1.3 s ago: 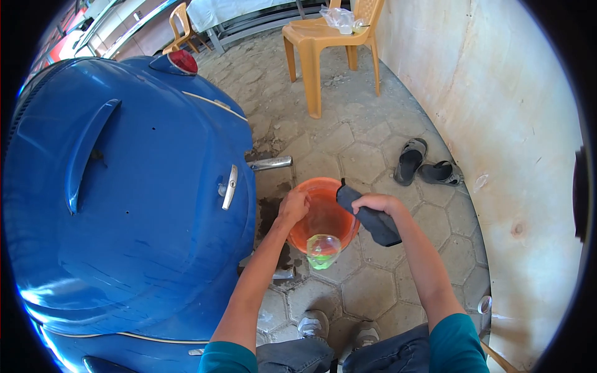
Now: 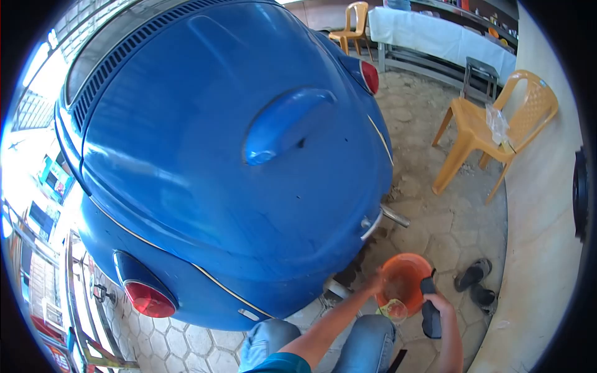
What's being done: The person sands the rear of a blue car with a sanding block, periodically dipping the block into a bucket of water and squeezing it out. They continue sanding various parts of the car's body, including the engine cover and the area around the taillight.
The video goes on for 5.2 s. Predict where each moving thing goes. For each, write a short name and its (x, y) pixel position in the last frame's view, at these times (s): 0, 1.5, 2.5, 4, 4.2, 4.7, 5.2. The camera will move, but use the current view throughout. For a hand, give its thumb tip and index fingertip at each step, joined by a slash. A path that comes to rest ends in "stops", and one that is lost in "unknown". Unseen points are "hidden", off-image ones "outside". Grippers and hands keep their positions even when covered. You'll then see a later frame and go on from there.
dark cloth-wrapped sanding block: (430, 309) (380, 359) outside outside outside outside outside
orange plastic bucket: (405, 283) (401, 321) (357, 355) outside stops
clear plastic cup with green label: (394, 311) (374, 315) (325, 360) outside stops
left hand: (386, 279)/(379, 264) (388, 299)/(404, 282) (333, 339)/(349, 325) (317, 350)/(318, 347) (314, 363)/(313, 362) outside/(280, 367) outside/(288, 363)
right hand: (425, 299)/(425, 288) (390, 346)/(389, 345) outside outside outside outside outside

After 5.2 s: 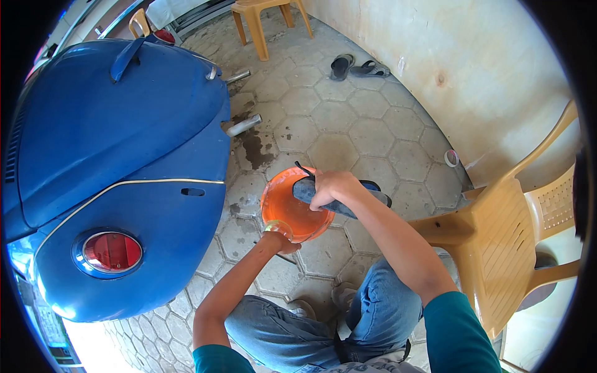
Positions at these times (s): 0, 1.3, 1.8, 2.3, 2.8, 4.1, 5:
dark cloth-wrapped sanding block: (340, 199) (348, 200) (311, 201) (338, 181) (335, 185) (334, 190) (332, 196)
left hand: (300, 246)/(290, 235) (295, 186)/(304, 196) (304, 176)/(304, 168) (303, 189)/(300, 188) (301, 188)/(298, 193) (291, 246)/(285, 245) (291, 199)/(299, 205)
right hand: (319, 211)/(324, 179) (319, 203)/(336, 191) (314, 158)/(299, 175) (347, 139)/(326, 156) (337, 142)/(320, 158) (333, 148)/(318, 168) (326, 154)/(313, 174)

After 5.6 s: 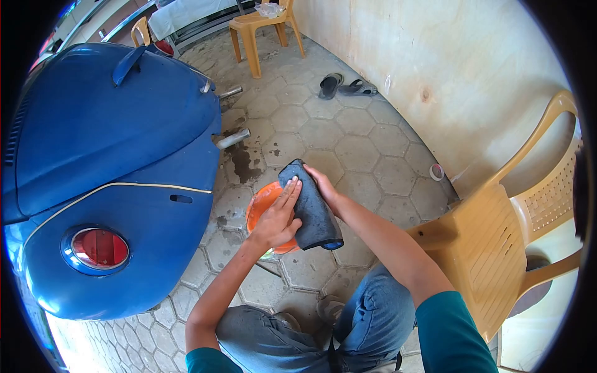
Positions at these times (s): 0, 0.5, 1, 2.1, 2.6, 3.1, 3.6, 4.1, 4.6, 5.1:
dark cloth-wrapped sanding block: (312, 207) (307, 211) (305, 204) (311, 188) (314, 185) (305, 196) (306, 199) (309, 189) (274, 197) (200, 207)
left hand: (297, 222)/(298, 181) (291, 201)/(290, 193) (294, 209)/(287, 207) (290, 218)/(294, 191) (298, 222)/(301, 206) (295, 228)/(297, 223) (300, 237)/(303, 230) (286, 221)/(301, 217) (200, 206)/(202, 197) (74, 234)/(74, 229)
right hand: (304, 163)/(288, 178) (293, 169)/(280, 185) (300, 161)/(282, 175) (318, 147)/(299, 162) (326, 144)/(310, 158) (304, 158)/(295, 172) (301, 165)/(292, 175) (321, 151)/(304, 163) (285, 151)/(265, 173) (186, 176)/(187, 190)

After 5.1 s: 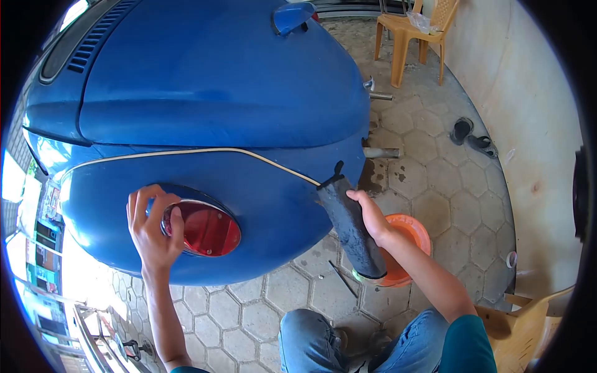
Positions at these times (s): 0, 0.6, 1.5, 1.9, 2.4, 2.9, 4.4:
dark cloth-wrapped sanding block: (351, 228) (250, 173) (283, 191) (308, 190) (324, 180) (287, 153) (102, 105)
left hand: (173, 209)/(175, 202) (167, 209)/(172, 193) (162, 212)/(164, 191) (163, 210)/(165, 191) (164, 212)/(165, 192) (164, 210)/(165, 191) (69, 147)/(68, 139)
right hand: (351, 189)/(337, 199) (236, 191)/(243, 147) (262, 199)/(276, 167) (291, 198)/(308, 170) (312, 185)/(328, 160) (276, 170)/(267, 139) (98, 116)/(78, 94)

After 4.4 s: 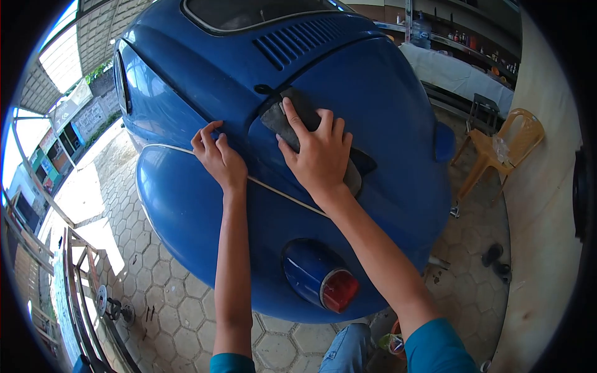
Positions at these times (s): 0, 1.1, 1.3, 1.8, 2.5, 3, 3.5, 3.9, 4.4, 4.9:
dark cloth-wrapped sanding block: (308, 140) (346, 147) (357, 149) (377, 215) (404, 252) (398, 239) (353, 195) (358, 225) (307, 188) (374, 220)
left hand: (220, 136)/(219, 124) (250, 130)/(226, 133) (246, 128)/(228, 133) (244, 128)/(229, 133) (247, 138)/(230, 132) (247, 138)/(232, 133) (246, 139)/(238, 133) (219, 145)/(228, 133) (219, 144)/(221, 137) (271, 152)/(266, 125)
right hand: (286, 140)/(284, 101) (331, 159)/(326, 124) (339, 149)/(349, 113) (366, 217)/(381, 189) (398, 243)/(421, 228) (391, 236)/(414, 214) (333, 206)/(333, 177) (346, 234)/(341, 215) (296, 199)/(283, 172) (362, 220)/(381, 195)

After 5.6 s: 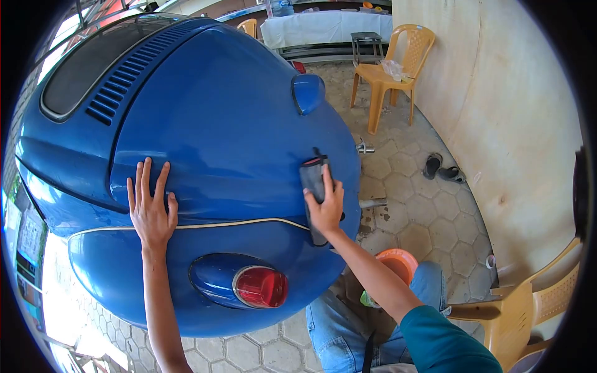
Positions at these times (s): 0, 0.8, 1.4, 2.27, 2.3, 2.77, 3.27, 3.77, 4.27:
dark cloth-wrapped sanding block: (317, 200) (345, 211) (330, 205) (318, 247) (326, 247) (421, 258) (410, 255) (412, 258) (414, 258)
left hand: (165, 192)/(165, 164) (178, 182)/(179, 160) (177, 182)/(178, 166) (177, 181)/(175, 172) (179, 181)/(176, 172) (384, 289)/(383, 285) (367, 289)/(370, 282) (373, 277)/(378, 270) (357, 298)/(362, 292)
right hand: (306, 192)/(326, 167) (338, 195)/(358, 179) (319, 193)/(338, 172) (310, 252)/(315, 222) (317, 254)/(322, 224) (420, 242)/(426, 231) (411, 238)/(413, 228) (412, 240)/(417, 227) (416, 240)/(418, 228)

